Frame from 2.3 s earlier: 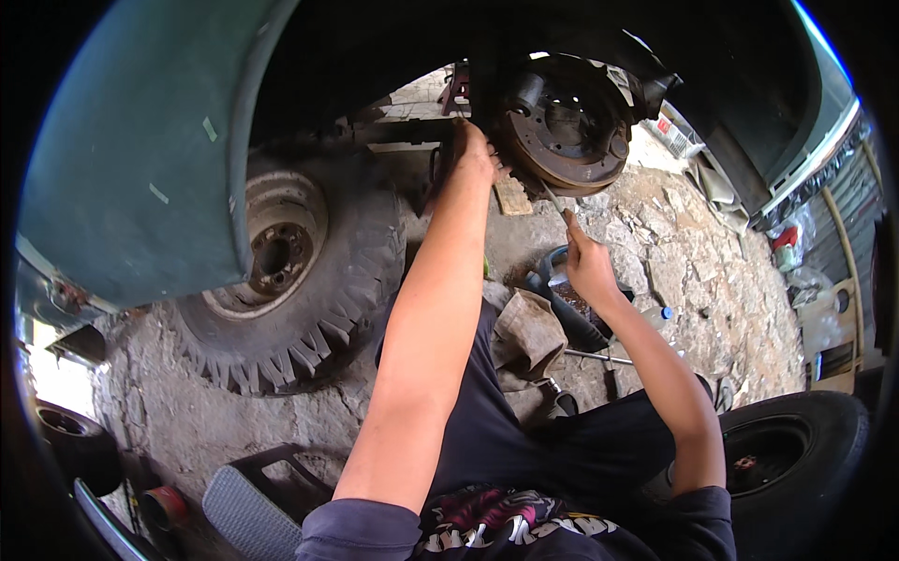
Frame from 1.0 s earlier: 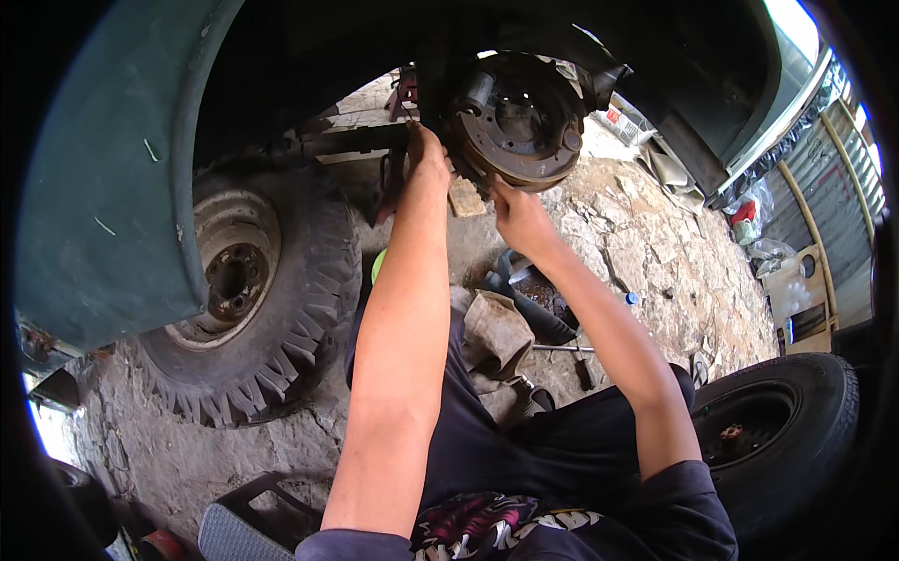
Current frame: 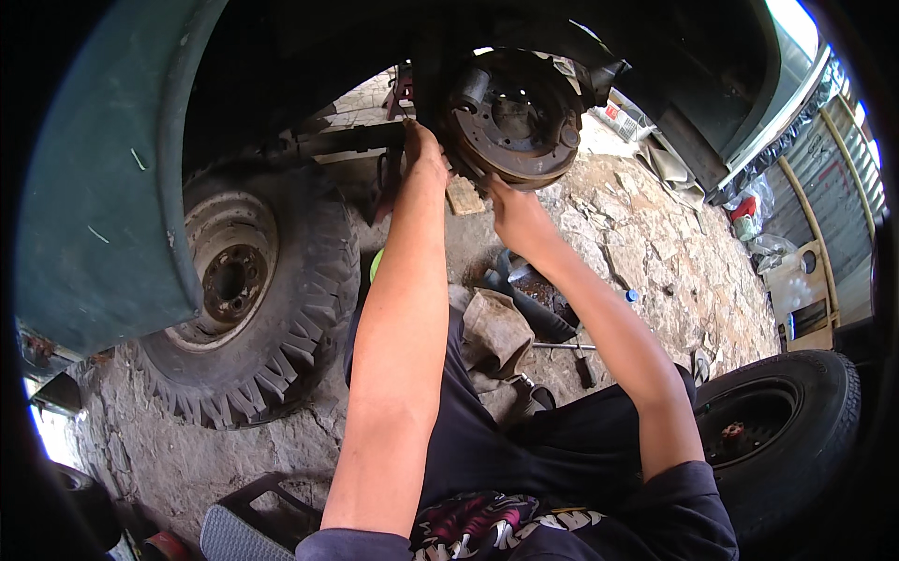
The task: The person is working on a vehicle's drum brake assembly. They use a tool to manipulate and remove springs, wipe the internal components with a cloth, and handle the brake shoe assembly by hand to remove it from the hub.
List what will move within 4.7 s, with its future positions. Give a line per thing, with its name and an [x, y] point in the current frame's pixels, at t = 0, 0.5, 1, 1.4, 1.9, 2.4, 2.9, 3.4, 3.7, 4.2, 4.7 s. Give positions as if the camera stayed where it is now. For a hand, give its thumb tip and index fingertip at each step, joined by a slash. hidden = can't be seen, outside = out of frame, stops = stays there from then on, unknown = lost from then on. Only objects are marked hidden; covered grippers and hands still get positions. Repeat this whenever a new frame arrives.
flat metal file: [475, 170] [475, 172] [506, 188] [524, 186] [532, 183] [524, 184] [528, 186] [519, 187] [499, 185] [496, 183] [484, 178]
right hand: [500, 201]/[491, 175] [510, 216]/[496, 179] [546, 221]/[530, 193] [562, 204]/[550, 190] [562, 189]/[555, 183] [554, 190]/[549, 185] [555, 194]/[550, 191] [544, 197]/[533, 194] [522, 203]/[518, 198] [522, 201]/[518, 197] [514, 200]/[509, 196]

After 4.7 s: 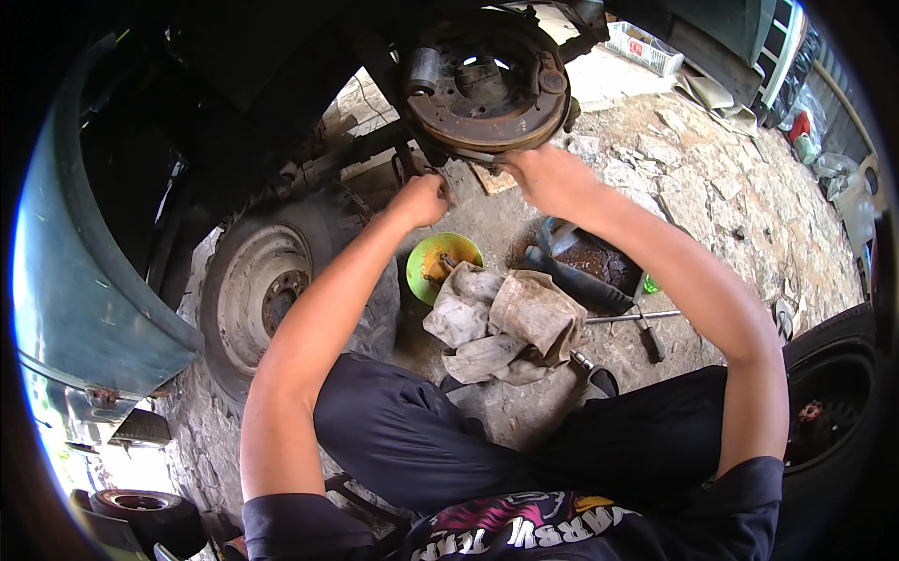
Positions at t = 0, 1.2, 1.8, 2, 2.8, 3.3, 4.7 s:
flat metal file: [479, 156] [542, 155] [520, 156] [487, 154] [484, 152] [464, 145] [558, 149]
left hand: [451, 193]/[446, 191] [454, 160]/[425, 141] [457, 163]/[435, 143] [444, 164]/[422, 142] [456, 167]/[430, 146] [453, 173]/[430, 142] [464, 170]/[433, 151]
right hand: [516, 171]/[515, 167] [573, 163]/[567, 160] [556, 167]/[551, 164] [524, 167]/[525, 167] [521, 168]/[521, 165] [500, 171]/[498, 160] [598, 153]/[583, 144]

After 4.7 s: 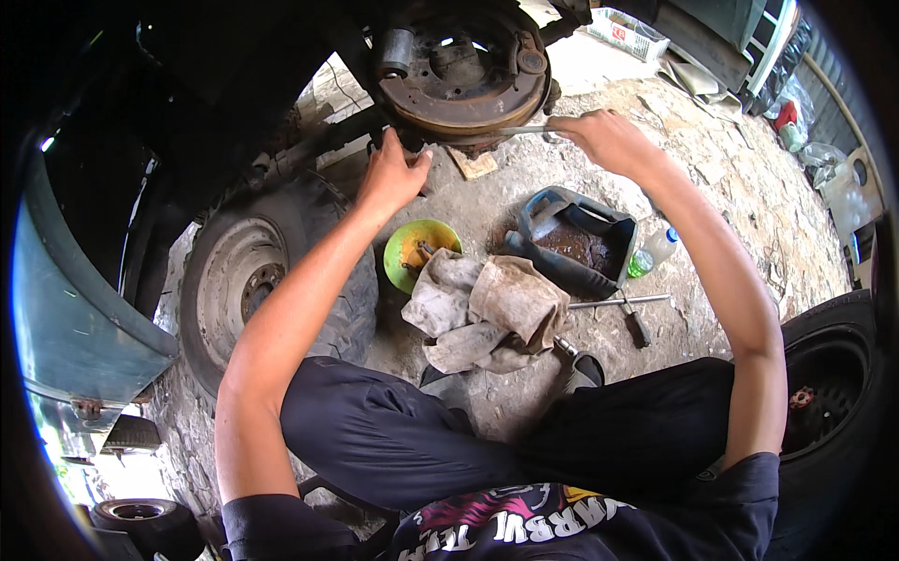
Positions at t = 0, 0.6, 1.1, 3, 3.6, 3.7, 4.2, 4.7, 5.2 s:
flat metal file: [525, 130] [509, 124] [526, 119] [473, 141] [499, 138] [491, 138] [472, 142] [457, 147] [440, 142]
left hand: [428, 157]/[395, 138] [416, 156]/[395, 143] [425, 158]/[406, 149] [423, 158]/[393, 133] [422, 157]/[391, 128] [424, 157]/[393, 128] [421, 151]/[401, 142] [407, 153]/[376, 120] [343, 60]/[343, 52]
right hand: [568, 133]/[551, 124] [538, 121]/[539, 115] [555, 115]/[554, 109] [510, 144]/[512, 141] [524, 146]/[523, 143] [517, 148]/[518, 144] [530, 163]/[509, 149] [517, 189]/[487, 150] [501, 189]/[472, 146]

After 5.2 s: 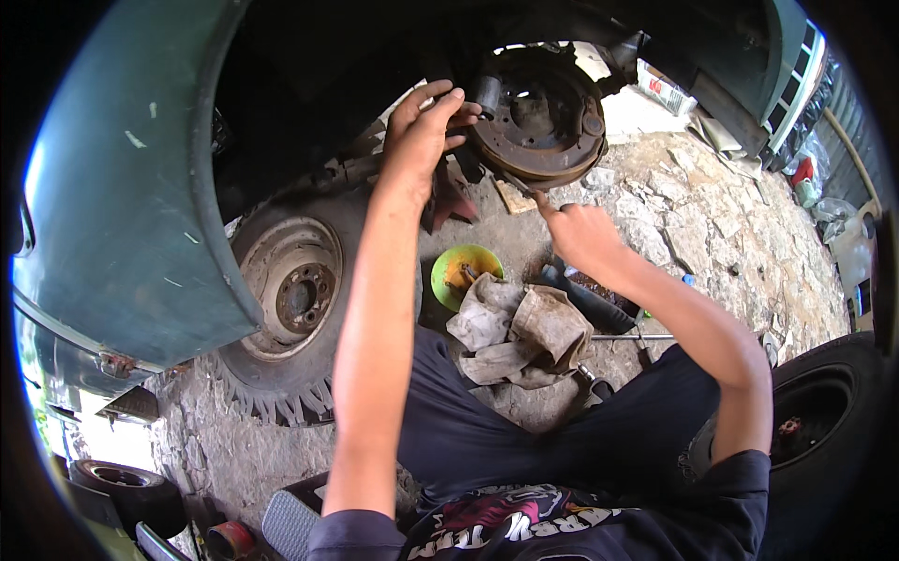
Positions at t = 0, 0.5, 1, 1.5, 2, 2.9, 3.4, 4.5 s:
flat metal file: [518, 184] [517, 183] [508, 178] [502, 172] [503, 174] [504, 185] stops
left hand: [467, 104]/[459, 94] [403, 99]/[404, 96] [406, 107]/[405, 101] [401, 112]/[397, 103] [421, 107]/[419, 97] [422, 112]/[421, 103] [429, 113]/[429, 104] [436, 120]/[435, 111]
right hand: [563, 231]/[543, 192] [556, 228]/[538, 189] [545, 218]/[527, 179] [538, 216]/[522, 175] [541, 227]/[524, 183] [533, 225]/[516, 187] [540, 226]/[520, 186] [540, 223]/[523, 190]

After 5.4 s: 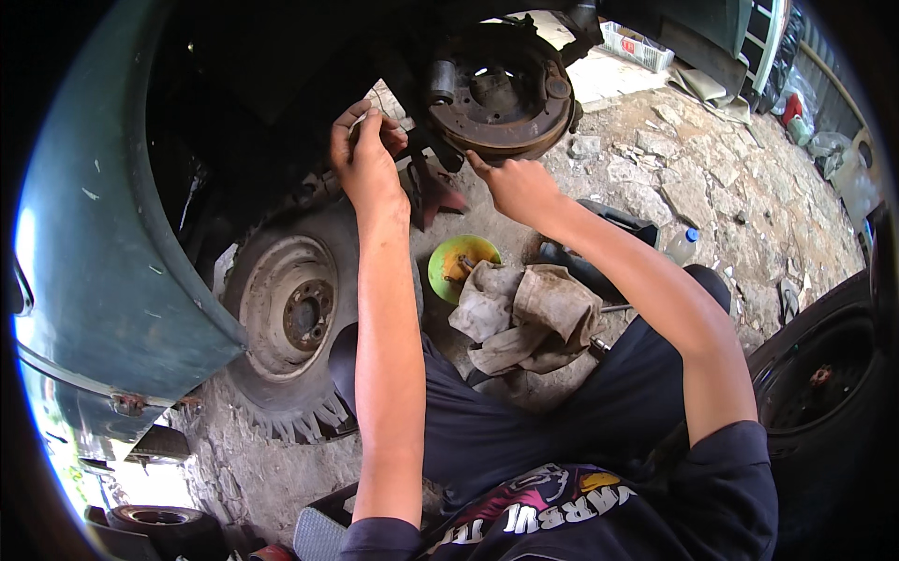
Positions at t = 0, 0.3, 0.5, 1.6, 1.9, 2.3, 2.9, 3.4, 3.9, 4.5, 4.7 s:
flat metal file: [461, 150] [464, 159] [455, 149] [467, 164] [461, 151] [495, 164] [480, 158] [475, 159] [481, 159] [512, 162] [554, 158]
left hand: [371, 113]/[369, 105] [364, 116]/[362, 106] [370, 116]/[366, 107] [374, 116]/[373, 109] [385, 109]/[383, 100] [381, 105]/[381, 95] [400, 99]/[401, 92] [395, 100]/[393, 92] [379, 104]/[378, 95] [386, 102]/[384, 94] [389, 99]/[386, 90]
right hand: [505, 188]/[477, 151] [502, 192]/[483, 162] [498, 187]/[477, 156] [508, 202]/[476, 160] [513, 193]/[480, 155] [546, 189]/[514, 169] [537, 193]/[501, 161] [528, 201]/[497, 159] [538, 188]/[502, 162] [561, 171]/[542, 164] [582, 165]/[570, 157]

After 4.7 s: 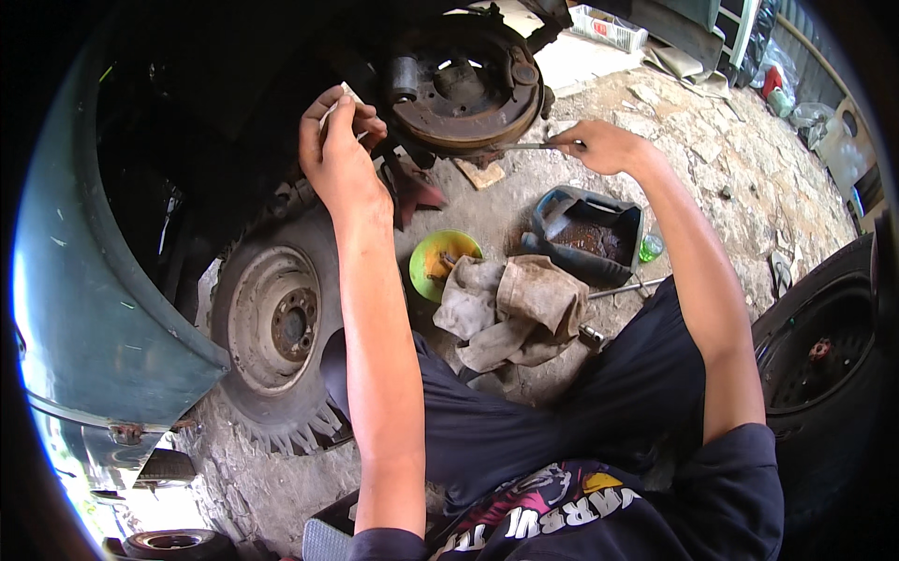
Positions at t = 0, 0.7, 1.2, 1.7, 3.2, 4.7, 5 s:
flat metal file: [528, 146] [510, 148] [542, 135] [535, 142] [519, 158] [558, 121] [536, 150]
left hand: [345, 102]/[342, 93] [316, 119]/[316, 108] [326, 113]/[326, 103] stops
right hand: [558, 150]/[545, 143] [536, 149]/[527, 144] [572, 141]/[571, 139] [571, 156]/[570, 156] [557, 175]/[558, 174] [531, 123]/[535, 119] [525, 140]/[525, 134]

